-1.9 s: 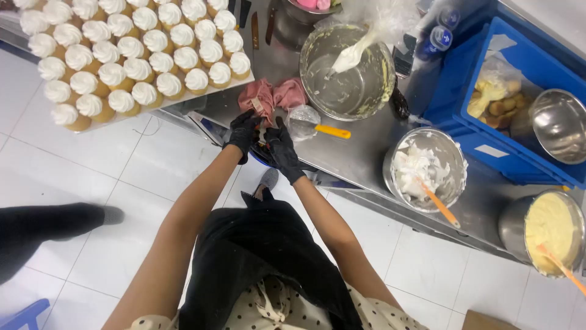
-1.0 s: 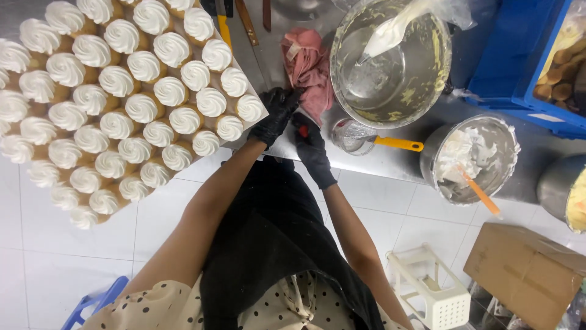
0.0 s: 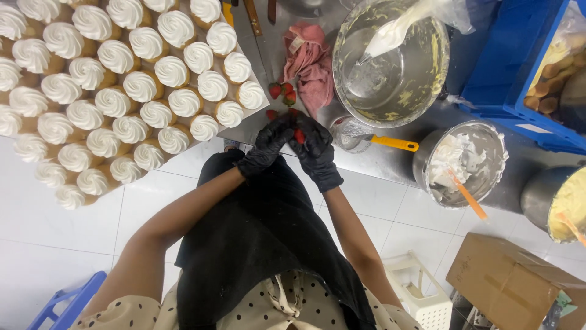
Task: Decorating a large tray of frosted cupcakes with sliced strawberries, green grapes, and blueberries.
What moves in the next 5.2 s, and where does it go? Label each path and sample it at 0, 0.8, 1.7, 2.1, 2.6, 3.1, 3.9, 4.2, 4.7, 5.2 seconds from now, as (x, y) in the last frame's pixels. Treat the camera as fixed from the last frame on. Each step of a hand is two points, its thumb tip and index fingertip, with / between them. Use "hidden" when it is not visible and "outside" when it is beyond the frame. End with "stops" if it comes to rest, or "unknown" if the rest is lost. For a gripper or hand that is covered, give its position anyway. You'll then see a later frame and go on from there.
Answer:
yellow-handled knife: (227, 11) hidden (295, 163) (303, 148) (302, 142) (328, 137) (299, 133) (296, 137) (121, 161) (203, 135)
strawberry piece: (299, 137) (274, 174) (293, 122) (303, 128) (306, 130) (270, 147) outside outside outside outside
strawberry piece: hidden hidden hidden hidden hidden (355, 120) (342, 123) (342, 127) (141, 151) outside
left hand: (288, 131)/(282, 108) (274, 186)/(276, 166) (292, 135)/(294, 110) (300, 144)/(299, 120) (307, 142)/(298, 101) (263, 148)/(279, 126) outside outside (118, 179)/(127, 135) outside
right hand: (292, 139)/(300, 122) (244, 17)/outside (304, 170)/(312, 134) (308, 160)/(313, 127) (310, 153)/(326, 115) (351, 135)/(339, 133) (337, 138)/(320, 162) (339, 140)/(319, 163) (173, 156)/(160, 163) (245, 130)/(223, 105)

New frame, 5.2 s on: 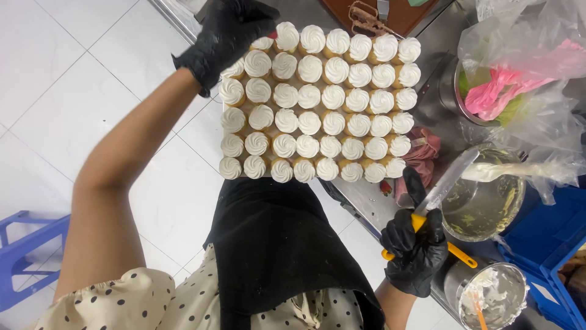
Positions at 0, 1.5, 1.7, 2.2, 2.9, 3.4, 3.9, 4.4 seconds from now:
yellow-handled knife: (427, 207) (442, 208) (433, 233) (390, 218) (402, 200) (403, 206) (423, 220) (417, 229)
strawberry piece: hidden (428, 189) (414, 212) (408, 196) (406, 213) (391, 191) (292, 36) (293, 33)
strawberry piece: hidden hidden hidden hidden hidden (415, 212) (437, 221) (431, 231)
left hand: (269, 24)/(273, 12) (355, 237)/(379, 208) (390, 223)/(404, 202) (388, 211)/(406, 186) (387, 227)/(402, 204) (381, 205)/(395, 188) (288, 29)/(293, 18) (303, 40)/(314, 14)
right hand: (439, 214)/(409, 181) (412, 197)/(434, 190) (401, 216)/(429, 207) (395, 235)/(399, 209) (391, 222)/(416, 196) (401, 222)/(413, 195) (435, 230)/(405, 235) (428, 239)/(397, 247)

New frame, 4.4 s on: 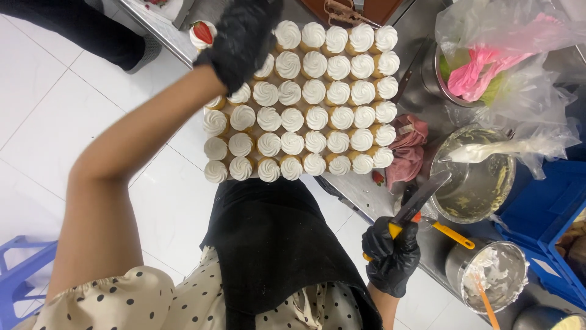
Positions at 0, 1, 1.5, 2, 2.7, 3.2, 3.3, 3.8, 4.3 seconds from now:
yellow-handled knife: (405, 216) (410, 211) (429, 209) (374, 171) (426, 216) (382, 190) (379, 188) (379, 187) (382, 162)
strawberry piece: (416, 217) (327, 71) hidden hidden (285, 22) stops
strawberry piece: hidden hidden hidden hidden (400, 198) (383, 164) (382, 163) (386, 162) (381, 166)
left hand: (273, 37)/(281, 9) (325, 82)/(331, 74) unknown
right hand: (417, 226)/(387, 237) (416, 222)/(416, 186) (436, 214)/(433, 192) (354, 169)/(371, 160) (387, 204)/(417, 199) (389, 206)/(375, 186) (384, 204)/(379, 181) (379, 205)/(380, 181) (374, 181)/(392, 158)

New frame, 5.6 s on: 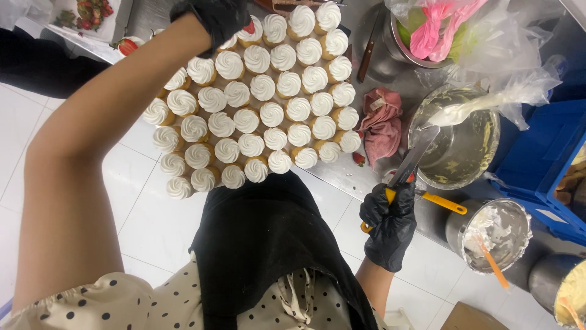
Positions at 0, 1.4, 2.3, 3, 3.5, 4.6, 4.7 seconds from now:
yellow-handled knife: (399, 179) (411, 176) (381, 168) (383, 180) (383, 182) (406, 173) (415, 176)
strawberry piece: (410, 178) (304, 47) hidden (276, 24) stops
strawberry piece: (359, 159) (359, 159) (369, 157) (387, 151) (389, 154) (373, 132) (361, 88)
left hand: (310, 28)/(328, 6) (302, 57)/(308, 49) (312, 32)/(310, 10) (375, 157)/(386, 144) (378, 167)/(390, 152) (365, 123)/(376, 125) (353, 92)/(364, 89)
right hand: (411, 190)/(391, 177) (397, 187)/(411, 167) (362, 164)/(375, 155) (386, 198)/(390, 172) (382, 198)/(376, 183) (407, 186)/(390, 181) (423, 191)/(396, 191)

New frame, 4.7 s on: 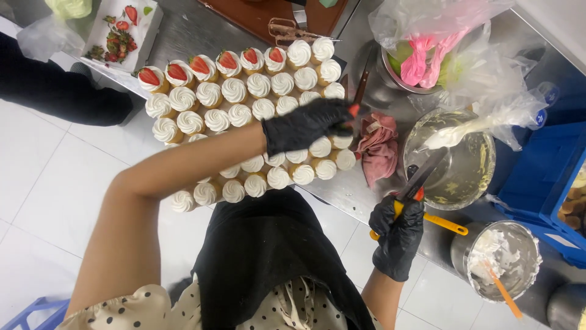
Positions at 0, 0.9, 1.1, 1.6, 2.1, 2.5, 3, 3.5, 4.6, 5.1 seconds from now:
yellow-handled knife: (408, 192) (410, 202) (408, 201) (375, 180) (411, 204) (414, 203) (410, 201) (405, 204) hidden (393, 255)
strawberry piece: (353, 110) (301, 55) (302, 55) stops
strawberry piece: (418, 194) (421, 201) (407, 190) (377, 173) (360, 86) (319, 55) (321, 57) (325, 57) (333, 49) (333, 49)
left hand: (347, 114)/(358, 112) (299, 50)/(298, 35) (322, 90)/(327, 71) (372, 168)/(383, 174) (348, 92)/(363, 82) (318, 54)/(320, 41) (320, 50)/(328, 39) (328, 38)/(338, 36) (369, 130)/(387, 124) (331, 136)/(341, 127)
right hand: (417, 206)/(391, 208) (417, 213)/(392, 220) (419, 209)/(390, 218) (378, 197)/(371, 186) (413, 214)/(415, 190) (413, 216)/(419, 195) (410, 213)/(418, 190) (403, 217)/(415, 195) unknown

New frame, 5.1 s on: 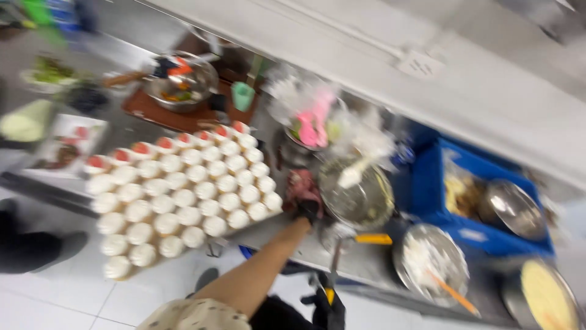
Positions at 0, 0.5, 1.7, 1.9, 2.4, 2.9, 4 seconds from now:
yellow-handled knife: (332, 280) outside outside outside outside outside hidden
left hand: (254, 191)/(260, 182) (279, 270)/(284, 265) outside outside outside outside unknown
right hand: (316, 283)/(314, 266) outside outside outside outside outside unknown

